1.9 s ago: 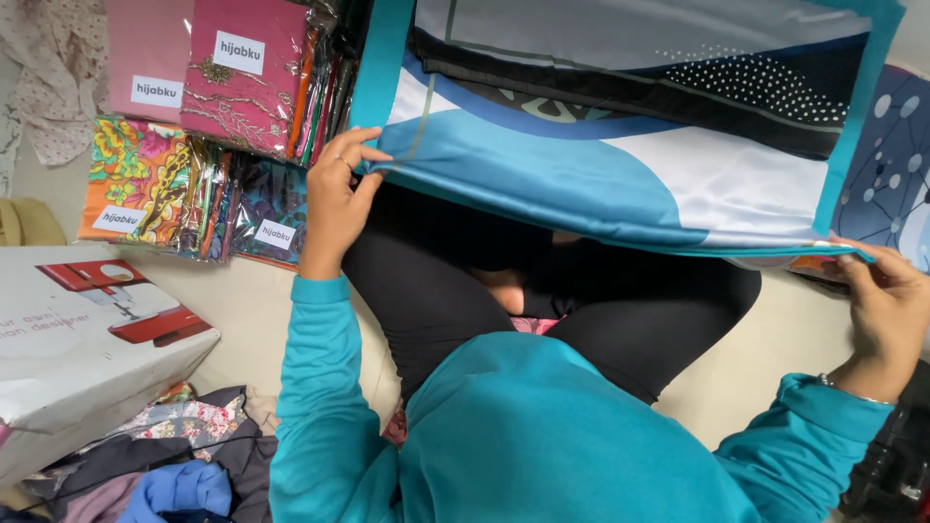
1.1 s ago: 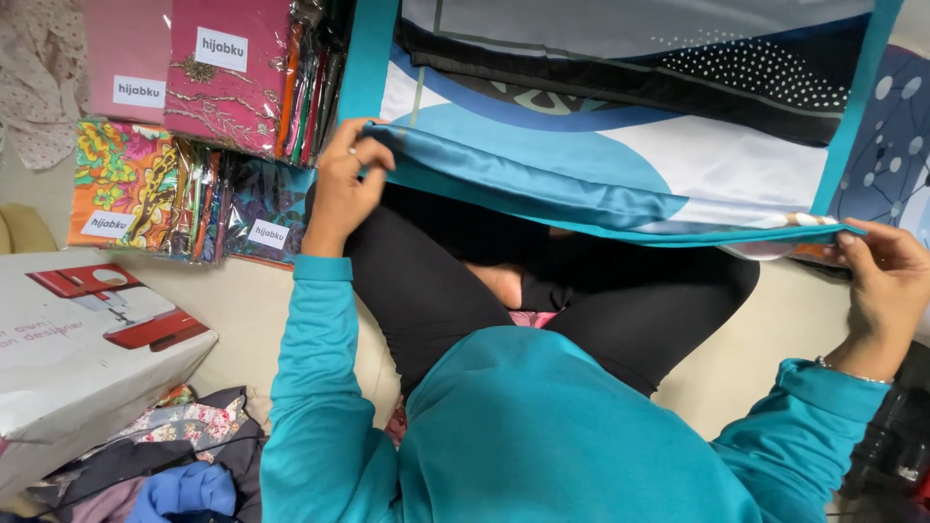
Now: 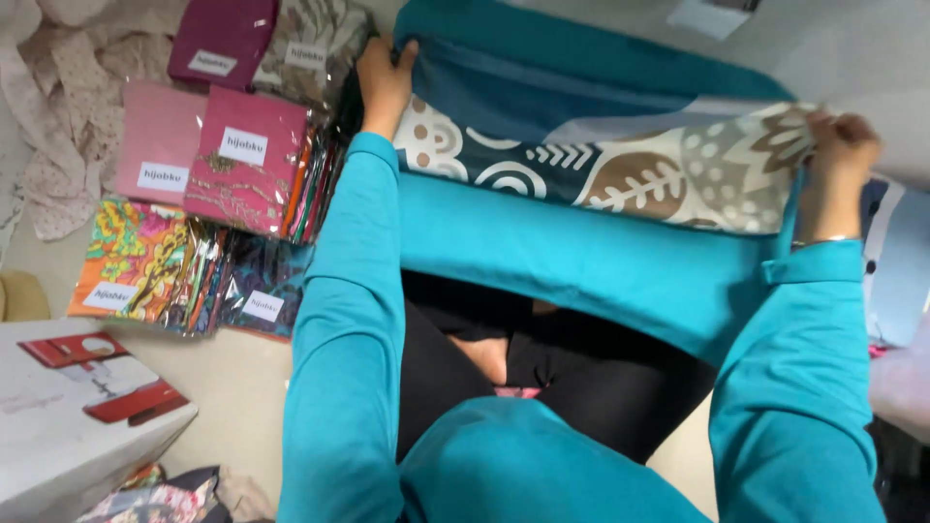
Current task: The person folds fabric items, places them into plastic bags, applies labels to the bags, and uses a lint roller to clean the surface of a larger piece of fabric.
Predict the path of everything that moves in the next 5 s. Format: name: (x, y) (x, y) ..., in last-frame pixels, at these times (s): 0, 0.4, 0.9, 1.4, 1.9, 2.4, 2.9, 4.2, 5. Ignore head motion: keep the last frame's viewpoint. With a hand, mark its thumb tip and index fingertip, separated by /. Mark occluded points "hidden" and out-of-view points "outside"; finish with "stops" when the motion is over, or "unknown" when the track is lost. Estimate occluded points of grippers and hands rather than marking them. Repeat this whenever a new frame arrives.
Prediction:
patterned blue satin scarf: (599, 145) (589, 137) (597, 148) (606, 133) (618, 135) (627, 191) (601, 195) (601, 235) (604, 238)
left hand: (413, 46)/(398, 39) (426, 57)/(414, 59) (454, 72)/(441, 70) (452, 57)/(442, 49) (433, 46)/(430, 52) (385, 107)/(375, 86) (427, 103)/(422, 89) (452, 189)/(453, 188) (404, 264)/(396, 251)
right hand: (826, 116)/(832, 125) (767, 121)/(773, 124) (764, 120)/(765, 122) (795, 123)/(794, 121) (873, 151)/(868, 151) (901, 211)/(903, 203) (823, 187)/(822, 180) (778, 268)/(765, 238) (814, 359)/(817, 347)

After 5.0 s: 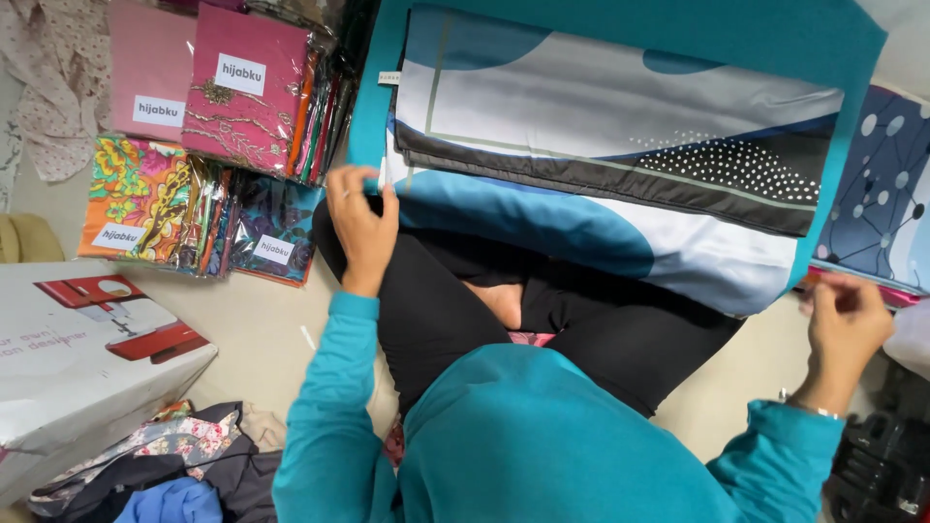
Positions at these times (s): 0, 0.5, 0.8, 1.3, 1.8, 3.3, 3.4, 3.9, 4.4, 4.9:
patterned blue satin scarf: (603, 157) (604, 162) (605, 168) (596, 156) (604, 97) (584, 108) (587, 109) (591, 106) (583, 105) (582, 102)
white lint roller: hidden hidden hidden hidden hidden hidden hidden hidden (769, 120) (762, 77)
left hand: (395, 189)/(385, 173) (416, 238)/(400, 228) (397, 258)/(388, 218) (365, 183)/(383, 172) outside (471, 64)/(450, 15) (469, 64)/(448, 15) (467, 59)/(444, 13) (465, 56)/(442, 12) (465, 51)/(443, 9)
right hand: (819, 287)/(822, 274) (738, 310)/(752, 299) (775, 317)/(805, 294) (818, 267)/(833, 257) (817, 73)/(823, 71) (737, 100)/(781, 77) (780, 102)/(813, 83) outside (760, 187)/(795, 150) (741, 142)/(770, 102)

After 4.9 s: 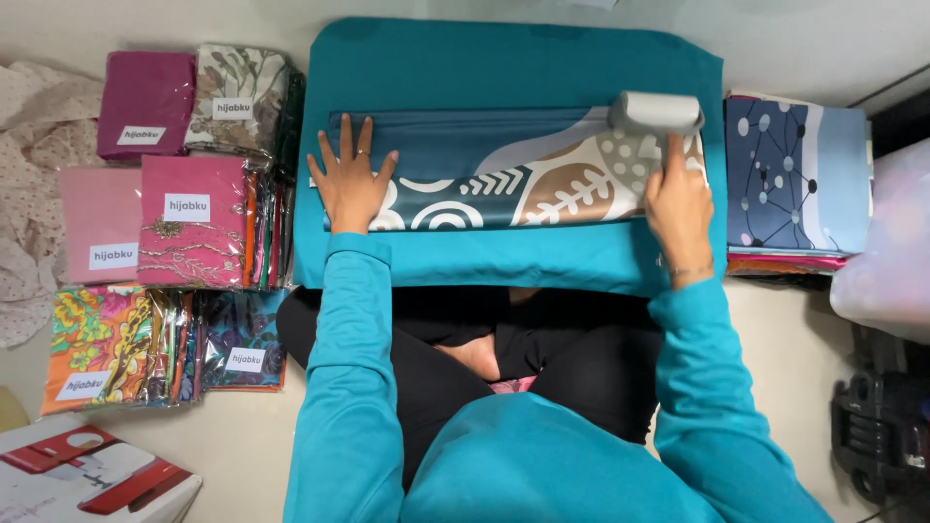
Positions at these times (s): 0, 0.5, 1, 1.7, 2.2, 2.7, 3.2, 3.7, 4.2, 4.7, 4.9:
white lint roller: (660, 118) (674, 151) (679, 201) (583, 107) (605, 195) (560, 107) (461, 105) (509, 190) (418, 141) (402, 146) (443, 207)
right hand: (661, 174)/(674, 136) (672, 202)/(684, 168) (678, 254)/(692, 217) (591, 171)/(599, 132) (619, 256)/(623, 211) (571, 168)/(573, 128) (481, 164)/(477, 125) (534, 252)/(527, 205) (452, 193)/(437, 151) (432, 207)/(410, 163) (474, 264)/(453, 219)

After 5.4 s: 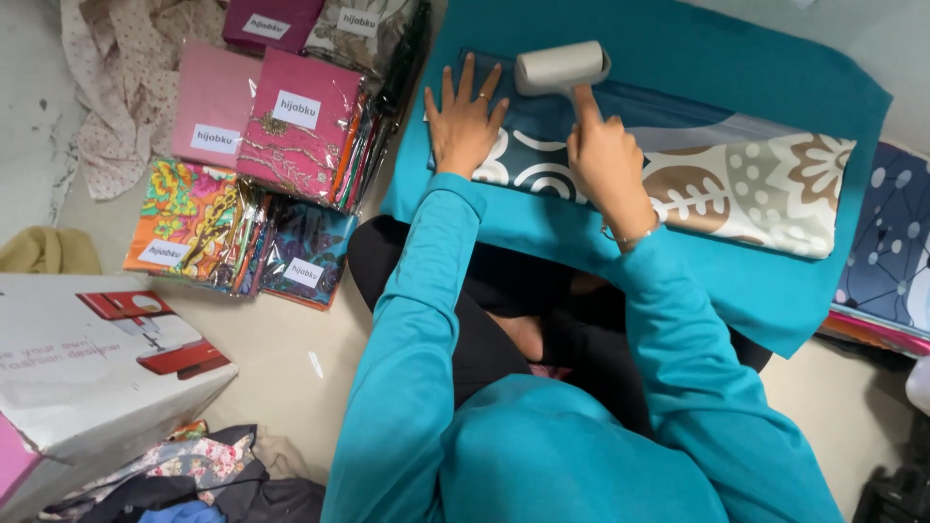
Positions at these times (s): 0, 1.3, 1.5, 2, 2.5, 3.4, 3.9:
patterned blue satin scarf: (639, 157) (635, 158) (637, 159) (641, 163) (638, 159) (631, 160) (666, 72)
white lint roller: (562, 73) (829, 150) (834, 171) (820, 238) (853, 76) stops
left hand: (503, 102)/(496, 68) (512, 110)/(497, 68) (511, 109)/(497, 68) (514, 112)/(500, 70) (511, 110)/(492, 67) (474, 88)/(472, 69) (409, 75)/(423, 63)
right hand: (581, 140)/(584, 88) (808, 215)/(843, 174) (811, 235)/(847, 193) (800, 300)/(834, 261) (847, 141)/(867, 101) (800, 172)/(814, 149) (910, 161)/outside

